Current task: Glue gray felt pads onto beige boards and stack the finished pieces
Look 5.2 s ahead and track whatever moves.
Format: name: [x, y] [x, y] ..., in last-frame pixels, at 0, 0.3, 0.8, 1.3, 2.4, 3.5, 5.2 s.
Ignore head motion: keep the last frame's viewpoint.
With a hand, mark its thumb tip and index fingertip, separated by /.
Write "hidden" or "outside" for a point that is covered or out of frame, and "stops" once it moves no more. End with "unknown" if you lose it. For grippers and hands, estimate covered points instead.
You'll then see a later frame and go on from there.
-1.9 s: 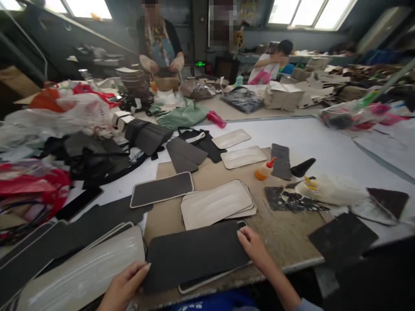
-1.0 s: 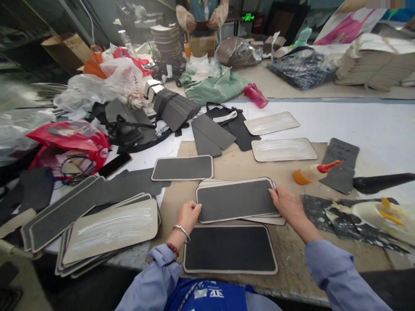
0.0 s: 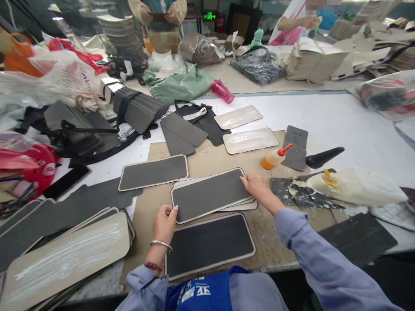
gray felt pad: [210, 195] [211, 195] [213, 193] [214, 192] [212, 192] [217, 193] [235, 211]
beige board: [210, 196] [211, 196] [211, 194] [214, 191] [213, 190] [219, 196] [243, 222]
left hand: [177, 207]/[174, 211] [177, 205]/[173, 210] [174, 200]/[168, 195] [206, 197]/[199, 181] [207, 197]/[200, 181] [187, 197]/[186, 200] unknown
right hand: [242, 179]/[246, 180] [243, 180]/[246, 181] [244, 181]/[247, 184] [245, 181]/[247, 183] [230, 189]/[234, 174] [236, 208]/[231, 221] [240, 217]/[245, 216]

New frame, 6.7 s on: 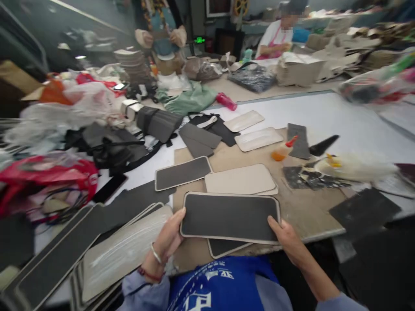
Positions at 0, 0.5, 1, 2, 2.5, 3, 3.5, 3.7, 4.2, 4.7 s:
gray felt pad: [230, 217] [221, 220] [231, 200] [231, 186] [231, 186] [230, 187] [229, 185] [232, 182] [237, 184] [261, 171]
beige board: [230, 218] [221, 221] [231, 201] [231, 187] [231, 187] [230, 188] [229, 186] [232, 183] [236, 184] hidden
left hand: [189, 211]/[195, 208] [175, 214]/[182, 214] [193, 203]/[197, 206] [202, 190]/[204, 197] [202, 191]/[206, 196] [203, 190]/[206, 193] [203, 190]/[205, 192] [205, 190]/[207, 193] [210, 196]/[206, 201] unknown
right hand: [266, 216]/[260, 212] [251, 216]/[250, 211] [263, 190]/[263, 191] [261, 181]/[262, 183] [259, 176]/[260, 177] [259, 176]/[260, 176] [248, 174]/[253, 171] [220, 187]/[222, 184] [212, 199]/[212, 197] [279, 167]/[282, 167]

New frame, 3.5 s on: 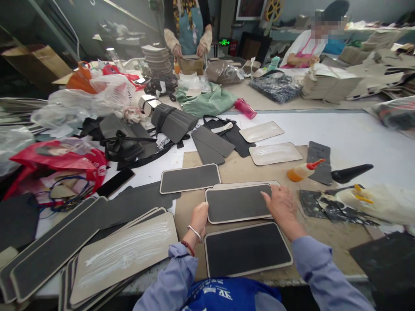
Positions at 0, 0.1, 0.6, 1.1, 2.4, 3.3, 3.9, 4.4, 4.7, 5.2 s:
gray felt pad: [239, 203] [244, 202] [249, 204] [280, 197] [240, 204] [240, 204] [240, 204] [241, 203] [241, 203] [232, 204]
beige board: [239, 204] [244, 203] [249, 206] hidden [240, 205] [240, 205] [240, 204] [241, 204] [241, 204] [249, 201]
left hand: [211, 204]/[213, 206] [213, 205]/[214, 208] [218, 213]/[213, 217] unknown
right hand: [261, 194]/[268, 191] [229, 204]/[232, 201] [219, 215]/[219, 213] [303, 197]/[306, 197] [272, 199]/[275, 201] [272, 199]/[274, 201] [272, 199]/[275, 200] [273, 199]/[275, 200] [274, 199]/[275, 200] [233, 220]/[228, 218]

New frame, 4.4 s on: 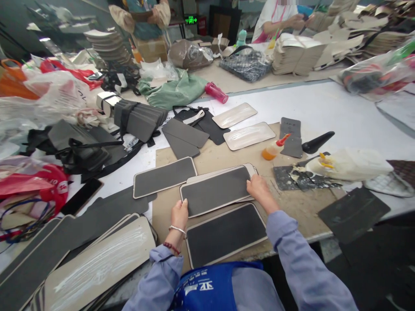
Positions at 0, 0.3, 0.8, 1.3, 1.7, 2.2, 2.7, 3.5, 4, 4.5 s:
gray felt pad: [217, 191] [217, 191] [206, 195] [213, 190] [216, 192] [216, 192] [218, 191] [218, 188] stops
left hand: [188, 198]/[185, 208] [187, 198]/[185, 208] [188, 201]/[189, 208] [189, 199]/[189, 207] [189, 201]/[187, 210] [188, 202]/[188, 210] [189, 201]/[188, 210] [186, 196]/[185, 204] [192, 193]/[194, 197] [214, 189]/[209, 178]
right hand: [248, 181]/[251, 181] [249, 181]/[251, 181] [205, 211]/[201, 210] [234, 190]/[243, 195] [248, 179]/[246, 177] [247, 178]/[247, 177] [246, 178]/[248, 177] [254, 180]/[255, 180] [254, 177]/[257, 174] [224, 190]/[224, 175]

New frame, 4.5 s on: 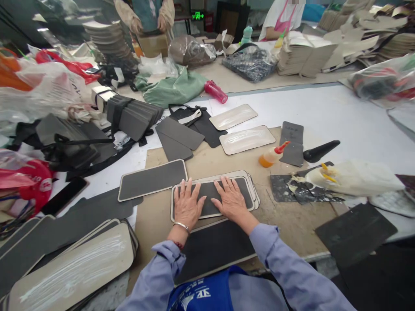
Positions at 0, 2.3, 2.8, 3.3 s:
gray felt pad: [210, 197] [227, 188] [199, 197] [147, 182]
beige board: [210, 198] [227, 188] [199, 197] [147, 183]
left hand: [202, 197]/[198, 184] [176, 209]/[177, 208] [129, 222]/[135, 224] [117, 222]/[126, 221]

